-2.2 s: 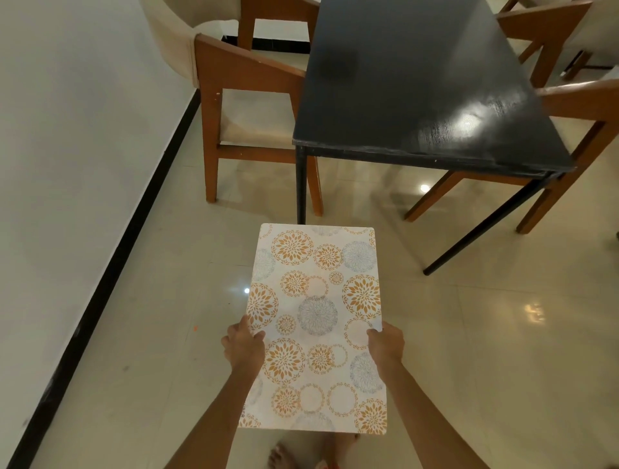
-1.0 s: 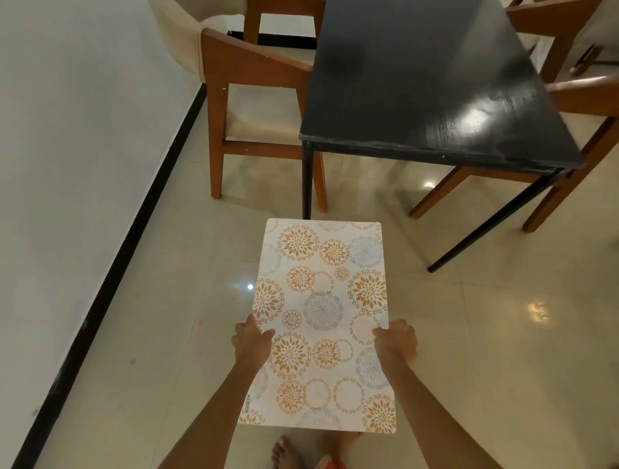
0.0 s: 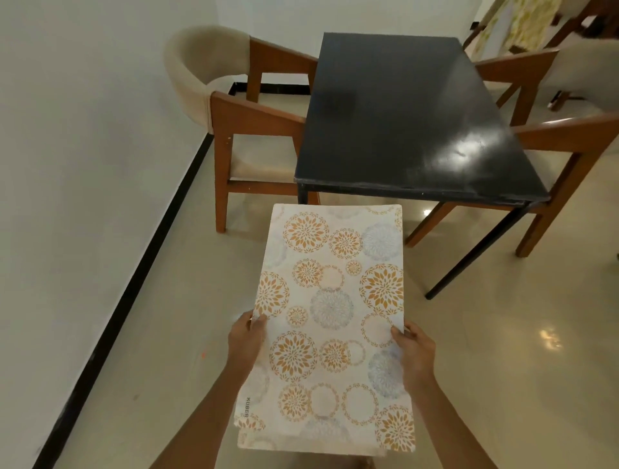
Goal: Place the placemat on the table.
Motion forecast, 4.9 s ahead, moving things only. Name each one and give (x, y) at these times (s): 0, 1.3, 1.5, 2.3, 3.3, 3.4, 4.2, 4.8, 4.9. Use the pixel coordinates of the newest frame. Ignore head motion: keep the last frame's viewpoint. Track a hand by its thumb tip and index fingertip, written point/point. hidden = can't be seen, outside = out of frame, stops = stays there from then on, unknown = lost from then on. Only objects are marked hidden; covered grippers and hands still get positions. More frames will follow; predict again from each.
white placemat with gold circles: (332, 310) (403, 135) (399, 113) (377, 66) (369, 51) stops
left hand: (261, 316)/(264, 320) (357, 157)/(349, 144) (356, 129)/(350, 119) (340, 79)/(332, 76) (333, 65)/(328, 62) stops
right hand: (391, 332)/(393, 321) (457, 158)/(453, 152) (447, 135)/(446, 127) (410, 85)/(410, 80) (398, 67)/(398, 69) stops

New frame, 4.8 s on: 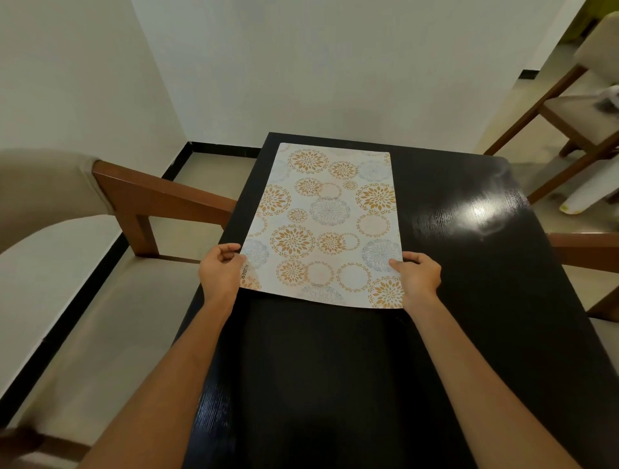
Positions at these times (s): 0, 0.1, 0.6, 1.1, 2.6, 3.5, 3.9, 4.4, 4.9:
left hand: (241, 254)/(236, 247) (242, 255)/(235, 246) (242, 260)/(242, 249) (242, 261)/(240, 249) (241, 259)/(233, 255) (231, 353)/(207, 325) outside unknown
right hand: (392, 262)/(400, 254) (395, 262)/(401, 255) (401, 267)/(403, 269) (400, 272)/(401, 274) (398, 268)/(399, 270) (338, 316)/(359, 296) outside unknown

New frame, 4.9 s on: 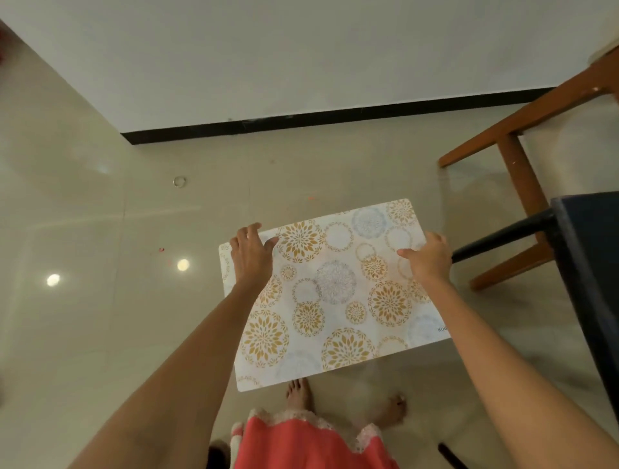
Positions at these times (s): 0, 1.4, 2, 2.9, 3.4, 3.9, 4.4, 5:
white placemat with gold circles: (335, 283) (336, 279) (377, 244) outside outside outside outside outside
left hand: (275, 235)/(258, 225) (250, 253)/(223, 244) (275, 200)/(236, 196) (592, 212)/(591, 192) outside outside outside outside
right hand: (397, 248)/(425, 234) (436, 250)/(437, 259) (514, 219)/(507, 217) outside outside outside outside outside

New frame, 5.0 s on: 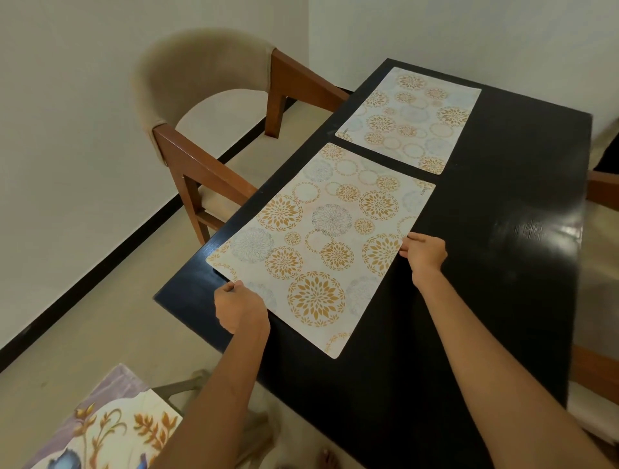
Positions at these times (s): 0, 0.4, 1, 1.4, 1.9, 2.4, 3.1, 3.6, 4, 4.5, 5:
white placemat with gold circles: (330, 227) (331, 227) (333, 228) (333, 229) (333, 229) (315, 222) stops
purple floral placemat: (108, 432) (108, 432) (108, 432) (108, 432) (108, 432) (108, 432) (108, 432) outside outside outside outside
left hand: (234, 284)/(233, 284) (235, 289)/(237, 288) (235, 294)/(241, 294) (235, 297)/(242, 299) (237, 294)/(244, 298) (180, 314)/(181, 319) outside outside outside outside outside
right hand: (410, 242)/(411, 235) (400, 244)/(409, 234) (402, 248)/(412, 237) (400, 247)/(410, 238) (407, 248)/(407, 245) (315, 236)/(316, 248) outside/(103, 452) (137, 459)/(174, 411) (145, 452)/(173, 411) (140, 468)/(162, 421) (140, 464)/(159, 430)

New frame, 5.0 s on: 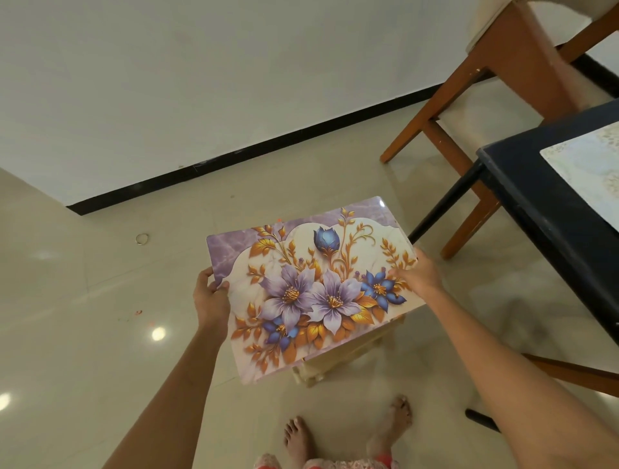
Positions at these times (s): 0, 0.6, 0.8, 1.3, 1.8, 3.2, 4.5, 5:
purple floral placemat: (314, 283) (312, 266) (313, 247) (456, 175) outside outside outside outside
left hand: (224, 285)/(221, 271) (217, 281)/(211, 266) (223, 284)/(212, 266) (316, 227)/(301, 219) (565, 182)/(546, 159) outside outside outside
right hand: (386, 271)/(402, 258) (393, 249)/(430, 232) (397, 233)/(452, 230) (448, 244)/(456, 226) outside outside outside outside

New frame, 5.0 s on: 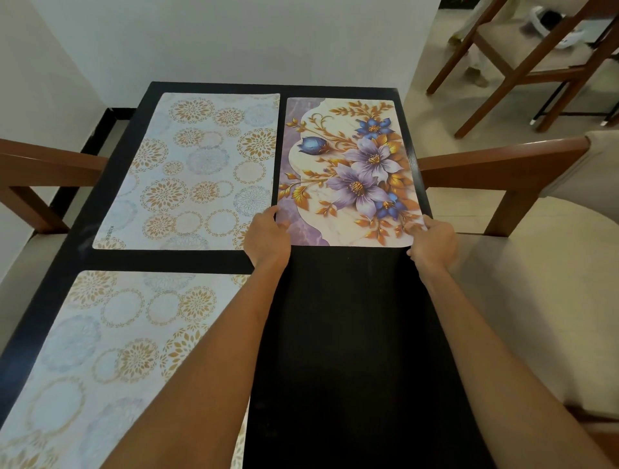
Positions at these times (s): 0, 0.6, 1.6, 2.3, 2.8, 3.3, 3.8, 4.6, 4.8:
left hand: (280, 216)/(274, 205) (278, 245)/(277, 227) outside outside outside unknown
right hand: (411, 222)/(414, 225) (414, 230)/(420, 236) outside outside outside outside unknown

